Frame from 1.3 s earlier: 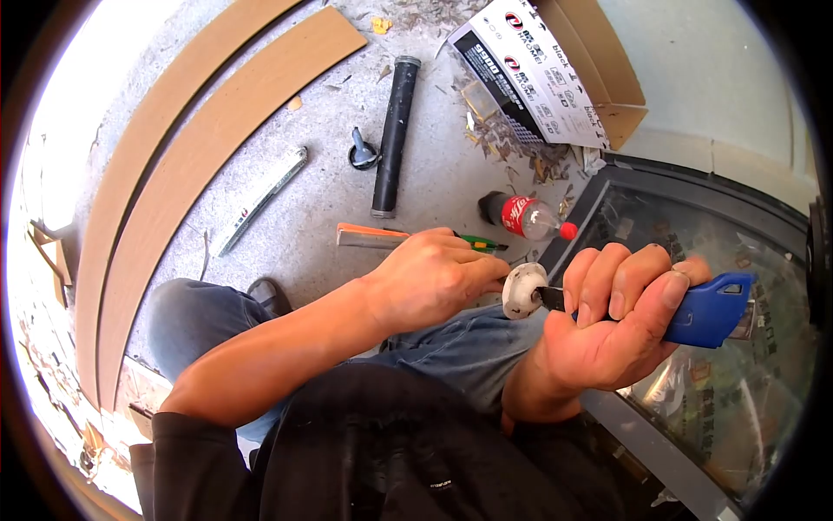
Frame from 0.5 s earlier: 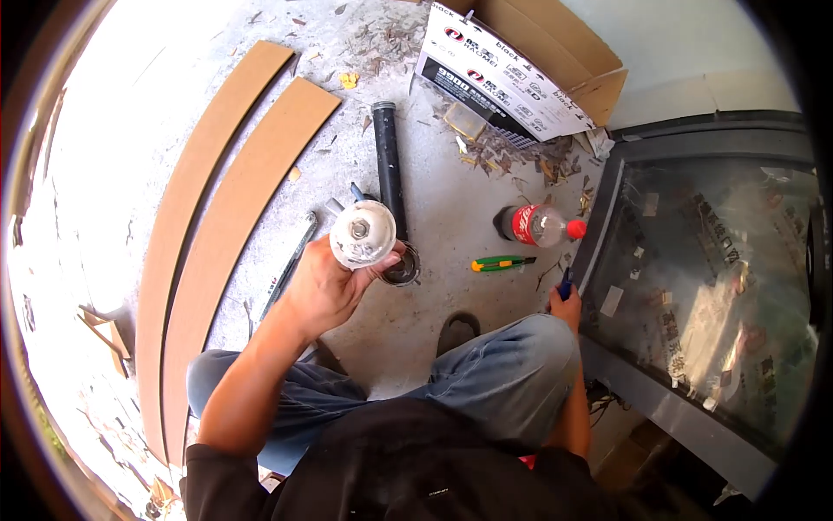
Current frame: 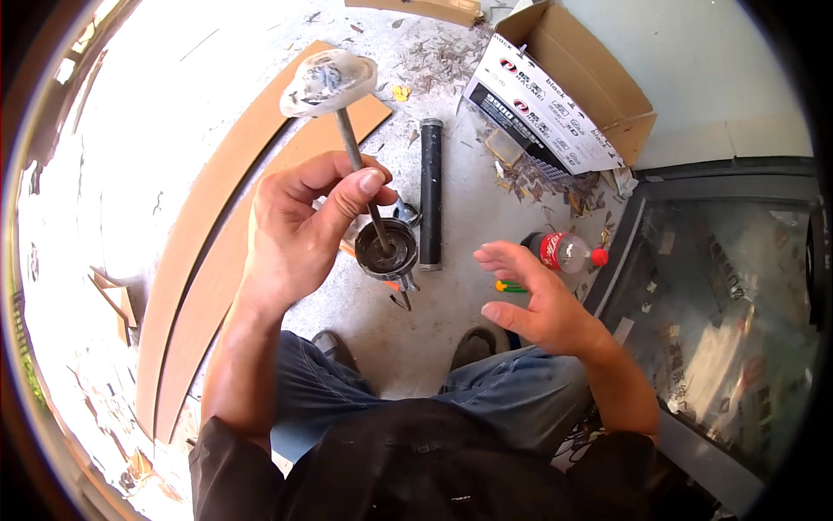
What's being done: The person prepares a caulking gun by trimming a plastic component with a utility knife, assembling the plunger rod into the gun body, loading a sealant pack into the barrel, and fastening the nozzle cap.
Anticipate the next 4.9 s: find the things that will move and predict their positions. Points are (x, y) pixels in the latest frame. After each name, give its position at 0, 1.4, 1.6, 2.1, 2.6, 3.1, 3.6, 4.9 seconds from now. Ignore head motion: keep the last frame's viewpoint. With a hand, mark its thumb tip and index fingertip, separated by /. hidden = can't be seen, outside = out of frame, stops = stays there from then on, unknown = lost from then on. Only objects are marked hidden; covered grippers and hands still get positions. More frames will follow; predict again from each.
orange-handled caulking gun body with plunger rod: (387, 254) (392, 216) (395, 209) (441, 246) (532, 235) (633, 210) (592, 240) (420, 279)
black caulking gun barrel: (431, 194) (431, 194) (431, 194) (431, 194) (431, 194) (442, 195) (222, 35) (174, 66)
left hand: (376, 177)/(383, 182) (359, 104)/(383, 128) (352, 103)/(375, 121) (432, 142)/(475, 172) (396, 101)/(450, 117) (464, 263)/(442, 257) (239, 44)/(292, 37) (196, 100)/(236, 84)
right hand: (487, 308)/(489, 248) (444, 278)/(417, 213) (409, 309)/(412, 214) (413, 291)/(432, 228) (502, 263)/(517, 221) (607, 231)/(614, 179) (566, 288)/(551, 205) (407, 317)/(408, 264)

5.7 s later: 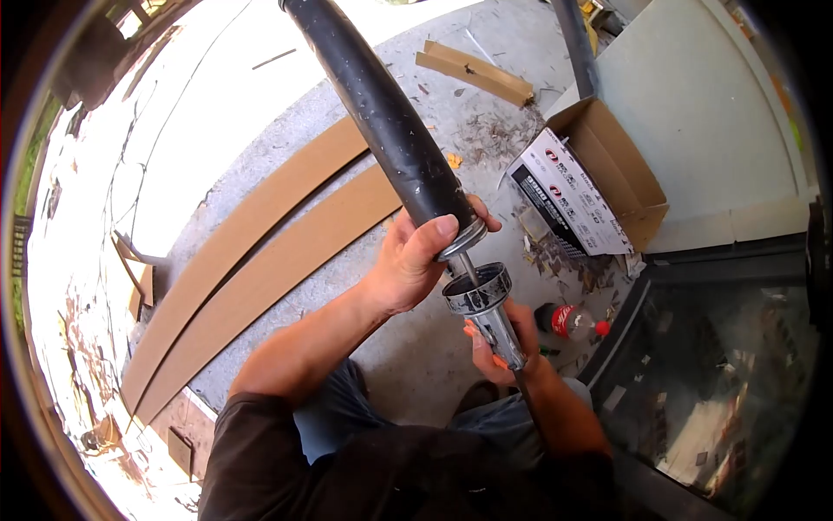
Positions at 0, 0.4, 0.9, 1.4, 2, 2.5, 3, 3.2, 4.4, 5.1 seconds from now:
orange-handled caulking gun body with plunger rod: (489, 318) (498, 317) (466, 283) (485, 278) (483, 314) (474, 307) (465, 316) (468, 326) (477, 315) (484, 325)
black caulking gun barrel: (384, 117) (421, 136) (403, 122) (457, 128) (549, 127) (482, 116) (495, 187) (512, 213) (512, 214) (540, 227)
left hand: (452, 224)/(472, 186) (481, 258)/(497, 217) (451, 218)/(464, 213) (474, 220)/(478, 205) (510, 307)/(508, 231) (507, 278)/(505, 238) (510, 270)/(496, 221) (489, 307)/(503, 230) (496, 281)/(488, 194) (507, 307)/(516, 219)
right hand: (474, 341)/(490, 307) (475, 335)/(493, 298) (513, 306)/(516, 249) (452, 290)/(482, 241) (445, 310)/(472, 268) (442, 306)/(479, 272) (444, 313)/(482, 276) (440, 334)/(473, 290) (442, 330)/(484, 285) (447, 340)/(491, 291)

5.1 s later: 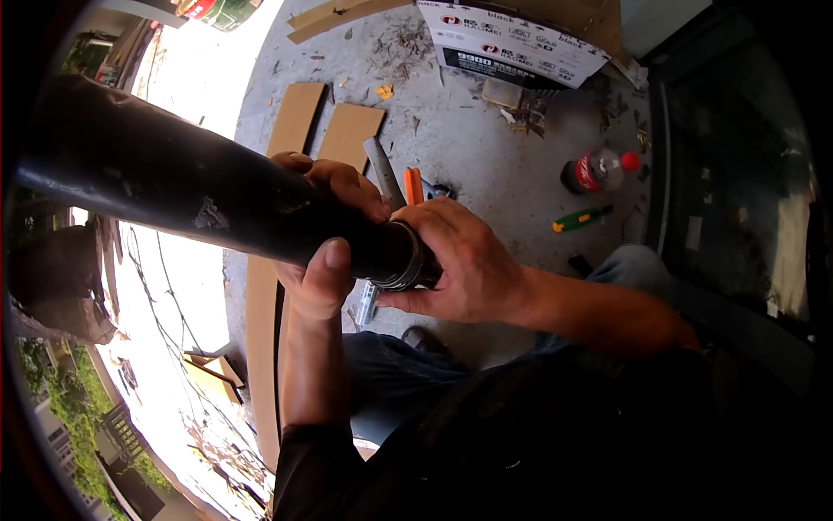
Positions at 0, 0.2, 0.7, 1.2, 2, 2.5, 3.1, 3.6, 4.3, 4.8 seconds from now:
orange-handled caulking gun body with plunger rod: (419, 258) (416, 253) (420, 269) (428, 259) (421, 259) (421, 252) (413, 265) (418, 254) (408, 233) (415, 212)
black caulking gun barrel: (202, 186) (190, 219) (195, 236) (209, 191) (208, 168) (217, 139) (200, 187) (219, 126) (232, 169) (221, 196)
left hand: (343, 254)/(305, 144) (335, 257)/(274, 160) (339, 313)/(295, 180) (358, 236)/(309, 156) (346, 278)/(325, 150) (380, 253)/(328, 155) (360, 217)/(316, 171) (394, 213)/(355, 159) (320, 165)/(316, 155) (338, 184)/(312, 157)
right hand: (387, 299)/(400, 217) (385, 293)/(396, 213) (390, 310)/(394, 235) (395, 294)/(407, 222) (393, 305)/(393, 233) (392, 288)/(400, 221) (394, 287)/(395, 210) (394, 267)/(405, 173) (397, 270)/(402, 166) (403, 230)/(411, 174)

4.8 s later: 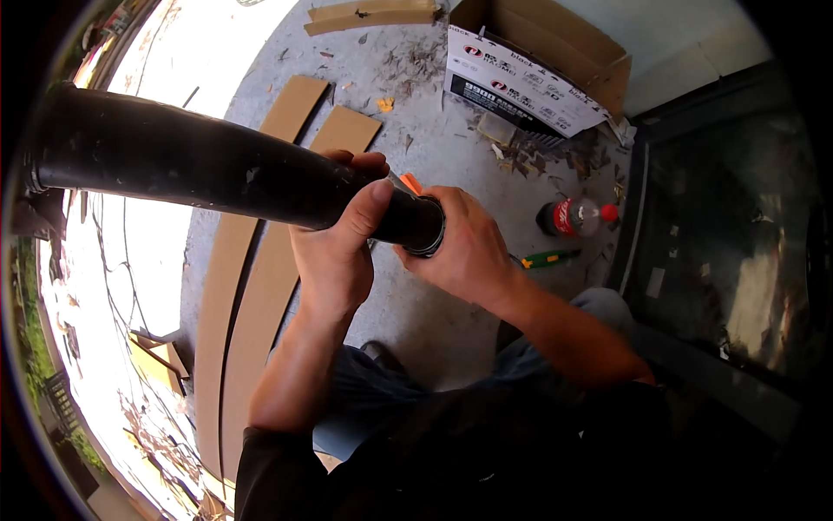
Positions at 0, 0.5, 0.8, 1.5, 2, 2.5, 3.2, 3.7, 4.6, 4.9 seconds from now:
orange-handled caulking gun body with plunger rod: (431, 229) (419, 242) (427, 250) (472, 198) (481, 207) (465, 224) (271, 133) (258, 142) (463, 271) (442, 290)
black caulking gun barrel: (234, 169) (251, 128) (284, 130) (540, 40) (539, 38) (472, 61) (183, 64) (157, 71) (552, 66) (525, 53)
foil sealant sausage pack: (380, 308) (380, 308) (380, 308) (380, 308) (380, 308) (380, 308) (380, 308) (380, 308) (340, 274) (340, 272)
left hand: (379, 187)/(345, 154) (382, 172)/(362, 156) (415, 194)/(392, 176) (301, 122)/(304, 112) (465, 250)/(466, 158) (455, 256)/(439, 156) (305, 176)/(192, 115) (283, 188)/(176, 126) (343, 298)/(320, 277) (342, 294)/(333, 279)
right hand: (405, 244)/(426, 192) (389, 277)/(402, 217) (394, 266)/(414, 221) (473, 191)/(480, 148) (481, 202)/(496, 159) (503, 167)/(471, 153) (411, 276)/(402, 269) (421, 307)/(411, 304) (478, 250)/(479, 208) (453, 281)/(451, 245)

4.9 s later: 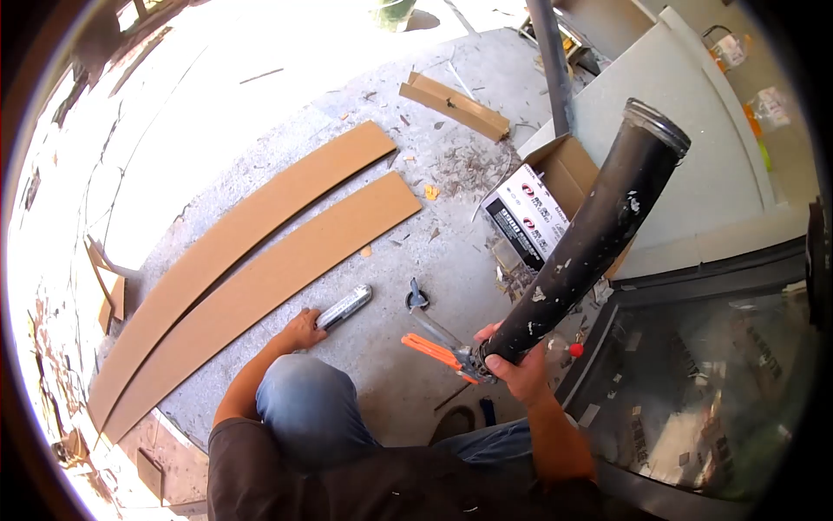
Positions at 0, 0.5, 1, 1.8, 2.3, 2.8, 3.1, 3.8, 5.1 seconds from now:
orange-handled caulking gun body with plunger rod: (474, 362) (456, 372) (424, 401) (498, 365) (559, 359) (548, 362) (541, 366) (450, 384) (443, 386)
black caulking gun barrel: (595, 234) (523, 246) (413, 279) (605, 254) (664, 324) (661, 274) (658, 250) (516, 275) (501, 296)
foil sealant sausage pack: (333, 314) (261, 186) hidden hidden hidden hidden hidden hidden hidden
grey plastic nozzle: (415, 293) (415, 293) (415, 293) (415, 293) (415, 293) (422, 291) (415, 231) (778, 126) (807, 230)
left hand: (324, 333)/(320, 317) (265, 208)/(272, 198) unknown
right hand: (487, 358)/(491, 333) (466, 382)/(473, 351) (431, 421)/(442, 379) (509, 376)/(523, 352) (580, 363)/(594, 335) (566, 352)/(575, 333) (552, 357)/(562, 338) (464, 398)/(473, 373) (462, 409)/(471, 372)

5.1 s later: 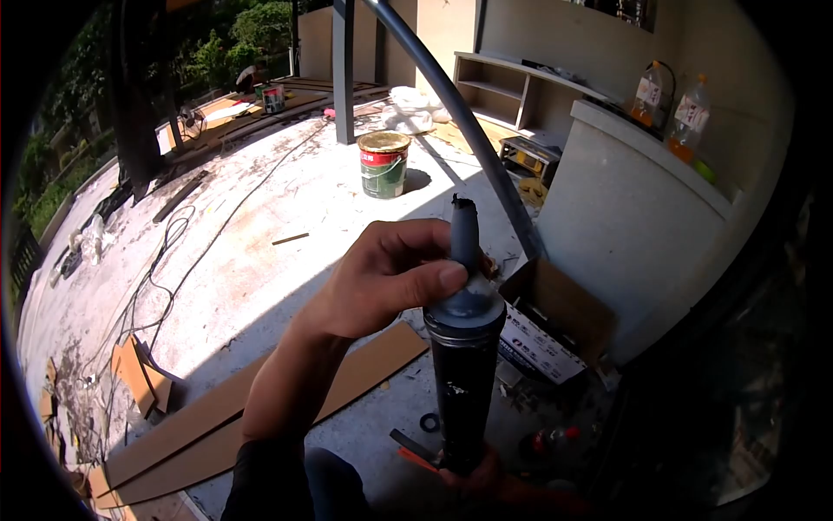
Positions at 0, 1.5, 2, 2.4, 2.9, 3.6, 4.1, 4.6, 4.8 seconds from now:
orange-handled caulking gun body with plunger rod: (427, 456) (482, 442) (465, 442) (459, 447) (457, 446) (458, 446) stops
black caulking gun barrel: (463, 388) (605, 384) (536, 374) (527, 374) (514, 368) (504, 356) (498, 370) (494, 373) (492, 369)
grey plastic nozzle: (465, 267) (722, 236) (589, 246) (577, 248) (544, 240) (526, 176) (510, 208) (508, 209) (500, 201)
black threaded ring cap: (429, 422) (452, 300) (521, 184) (521, 149) (548, 113) (568, 224) (549, 289) (549, 295) (543, 282)
left hand: (454, 277)/(474, 262) (457, 316)/(446, 283) (523, 231)/(509, 131) (532, 211)/(503, 99) (488, 98)/(547, 105) (551, 227)/(558, 207) (524, 319)/(539, 241) (525, 319)/(544, 239) (526, 304)/(535, 234)
right hand: (442, 471)/(450, 447) (492, 452)/(501, 435) (476, 452)/(480, 432) (470, 455)/(476, 433) (468, 451)/(474, 430) (464, 454)/(478, 429) stops

